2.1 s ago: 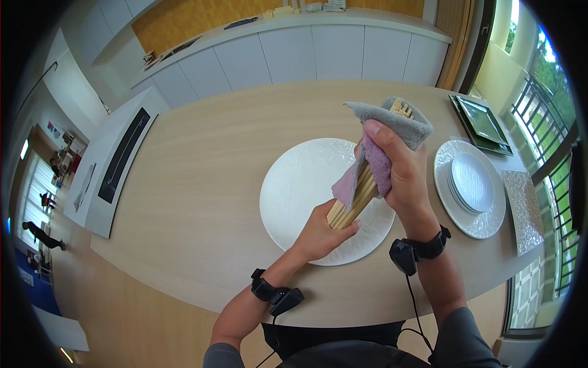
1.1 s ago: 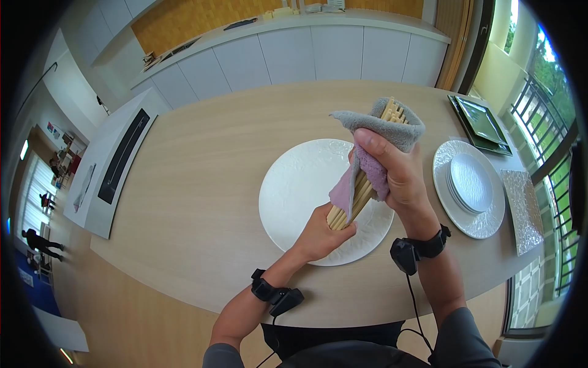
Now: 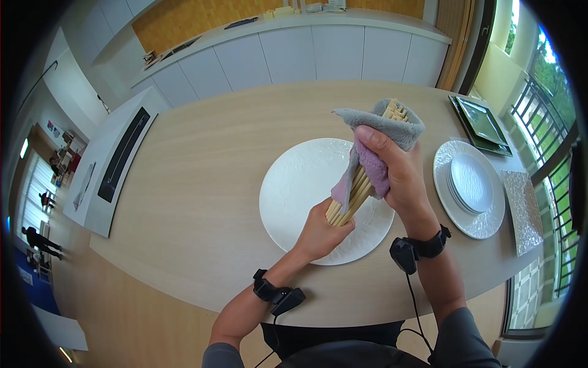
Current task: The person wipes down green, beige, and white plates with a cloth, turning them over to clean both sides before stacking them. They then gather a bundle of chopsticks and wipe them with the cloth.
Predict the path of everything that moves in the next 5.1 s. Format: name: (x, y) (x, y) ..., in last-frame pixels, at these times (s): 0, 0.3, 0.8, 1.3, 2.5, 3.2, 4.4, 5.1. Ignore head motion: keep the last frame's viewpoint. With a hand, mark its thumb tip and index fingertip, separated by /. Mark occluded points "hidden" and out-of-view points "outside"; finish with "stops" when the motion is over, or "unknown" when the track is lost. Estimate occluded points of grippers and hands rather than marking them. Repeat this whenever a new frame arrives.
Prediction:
left hand: (355, 219)/(348, 211) (357, 228)/(351, 220) (363, 236)/(351, 230) (358, 215)/(346, 210) (359, 227)/(349, 223) (354, 210)/(342, 197) (358, 236)/(350, 231) (360, 238)/(351, 234)
right hand: (366, 130)/(361, 122) (368, 131)/(365, 124) (369, 130)/(365, 125) (357, 141)/(356, 131) (363, 140)/(357, 127) (359, 131)/(361, 126) (364, 132)/(360, 123) (359, 136)/(356, 126)

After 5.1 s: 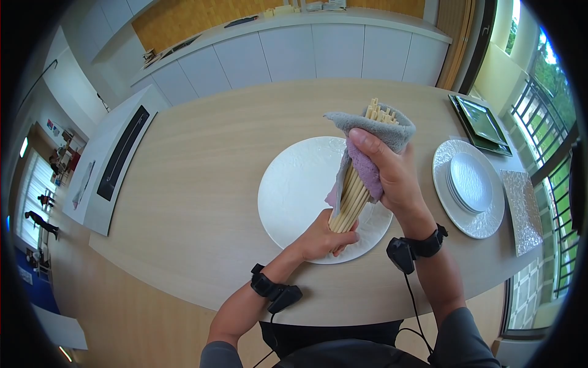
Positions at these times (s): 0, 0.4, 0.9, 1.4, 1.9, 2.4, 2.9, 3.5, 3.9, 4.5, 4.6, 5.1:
bundle of wooden chopsticks: (362, 168) (362, 170) (362, 171) (364, 166) (358, 167) (345, 161) (359, 165) (362, 172) (360, 171) stops
gray and purple cloth: (369, 152) (368, 154) (367, 155) (376, 149) (368, 156) (349, 177) (364, 162) (377, 150) (375, 150) (368, 160) (369, 161) (371, 155)
left hand: (358, 237)/(350, 232) (360, 237)/(352, 233) (359, 237)/(353, 233) (360, 219)/(350, 211) (361, 240)/(353, 233) (357, 238)/(352, 230) (359, 237)/(353, 228) (358, 239)/(352, 231) (357, 227)/(350, 224) (358, 225)/(346, 227) (357, 225)/(346, 228) (354, 225)/(345, 222)
right hand: (357, 134)/(354, 124) (355, 135)/(353, 125) (354, 136)/(350, 129) (364, 127)/(362, 121) (358, 145)/(351, 127) (329, 171)/(327, 149) (352, 152)/(346, 141) (371, 132)/(364, 127) (368, 133)/(361, 132) (354, 148)/(350, 142) (355, 150)/(350, 143) (360, 141)/(353, 137)

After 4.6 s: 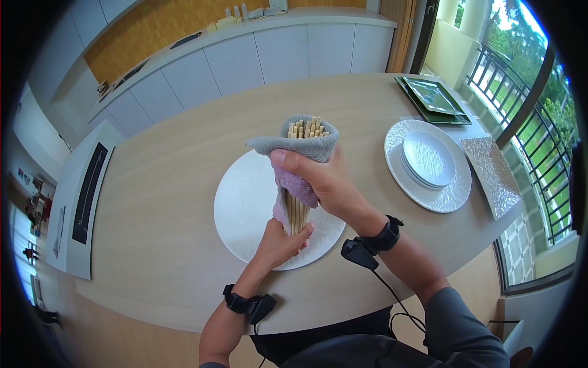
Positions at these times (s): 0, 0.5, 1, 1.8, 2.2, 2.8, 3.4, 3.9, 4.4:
bundle of wooden chopsticks: (300, 178) (302, 176) (300, 170) (309, 168) (303, 168) (298, 163) (309, 172) (307, 178) (220, 175)
gray and purple cloth: (297, 164) (298, 157) (297, 148) (288, 158) (280, 161) (283, 155) (301, 141) (300, 149) (341, 118)
left hand: (313, 226)/(303, 230) (309, 226)/(300, 225) (307, 224)/(297, 209) (308, 224)/(299, 209) (315, 240)/(306, 226) (299, 223)/(290, 213) (296, 217)/(290, 205) (292, 211)/(281, 190) (243, 214)/(238, 213)
right hand: (277, 156)/(277, 149) (281, 146)/(278, 143) (277, 139)/(278, 130) (279, 141)/(279, 135) (264, 157)/(262, 145) (271, 147)/(274, 125) (289, 128)/(291, 115) (283, 138)/(293, 122) (373, 93)/(353, 79)

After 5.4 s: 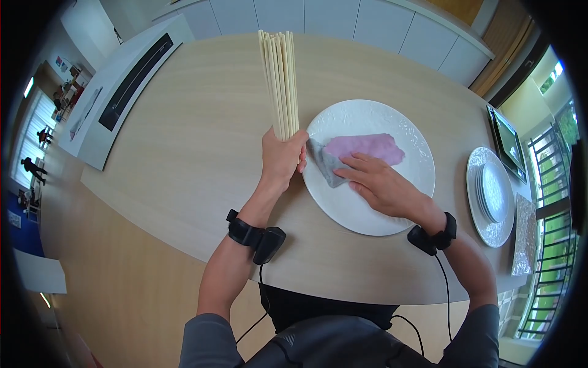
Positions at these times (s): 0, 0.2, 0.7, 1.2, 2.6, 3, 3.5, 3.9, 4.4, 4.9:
gray and purple cloth: (354, 153) (353, 127) (393, 169) (343, 133) (405, 156) (349, 179) (383, 144) (351, 178) (383, 129) (366, 196)
right hand: (355, 186)/(341, 171) (350, 156)/(339, 137) (394, 204)/(384, 181) (349, 160)/(331, 145) (406, 177)/(402, 167) (366, 202)/(350, 193) (392, 164)/(385, 159) (361, 203)/(348, 196) (381, 148)/(374, 139) (370, 219)/(365, 210)

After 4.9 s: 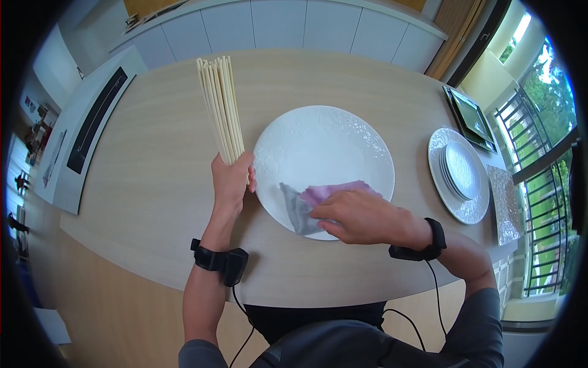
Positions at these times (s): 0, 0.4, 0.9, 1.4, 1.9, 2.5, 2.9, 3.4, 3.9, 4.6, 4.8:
bundle of wooden chopsticks: (224, 118) (226, 117) (233, 116) (224, 112) (260, 109) (338, 128) (326, 137) (322, 142) (329, 132) (323, 152) (322, 156)
gray and purple cloth: (322, 202) (293, 145) (351, 148) (391, 161) (407, 162) stops
left hand: (251, 156)/(246, 160) (252, 155)/(247, 159) (255, 156)/(249, 159) (258, 154)/(251, 159) (282, 157)/(274, 161) (344, 172)/(335, 153) (344, 174)/(337, 149) (340, 174)/(333, 144) (338, 174)/(331, 158) (334, 186)/(311, 164) (332, 190)/(309, 159)
right hand: (327, 225)/(321, 217) (297, 168)/(282, 158) (359, 132)/(353, 124) (404, 149)/(402, 141) (396, 136)/(405, 114) (327, 128)/(334, 125) (320, 143)/(327, 129) (309, 153)/(319, 139) (315, 143)/(318, 139) (313, 150)/(318, 162) (313, 144)/(325, 161)

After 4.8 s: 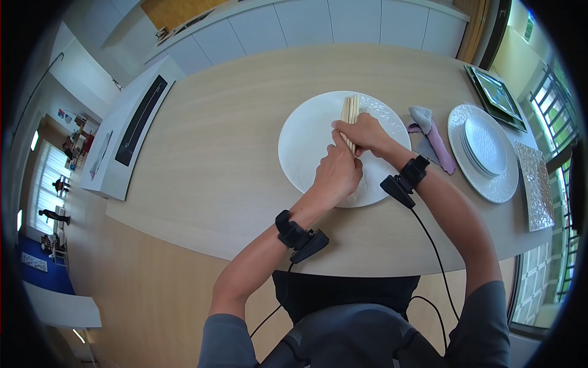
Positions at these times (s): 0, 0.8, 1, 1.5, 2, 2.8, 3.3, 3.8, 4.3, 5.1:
left hand: (355, 162)/(334, 136) (363, 162)/(334, 131) (369, 160)/(332, 136) (344, 200)/(328, 147) (345, 194)/(336, 144) (258, 133)/(270, 135) (259, 135)/(271, 138) (262, 135)/(276, 139) stops
right hand: (336, 123)/(349, 139) (343, 111)/(359, 142) (346, 110)/(362, 140) (355, 116)/(364, 141) (367, 130)/(375, 134) (343, 209)/(336, 200) (347, 181)/(340, 172) (354, 190)/(350, 188) (359, 189)/(349, 186) (369, 184)/(365, 184)

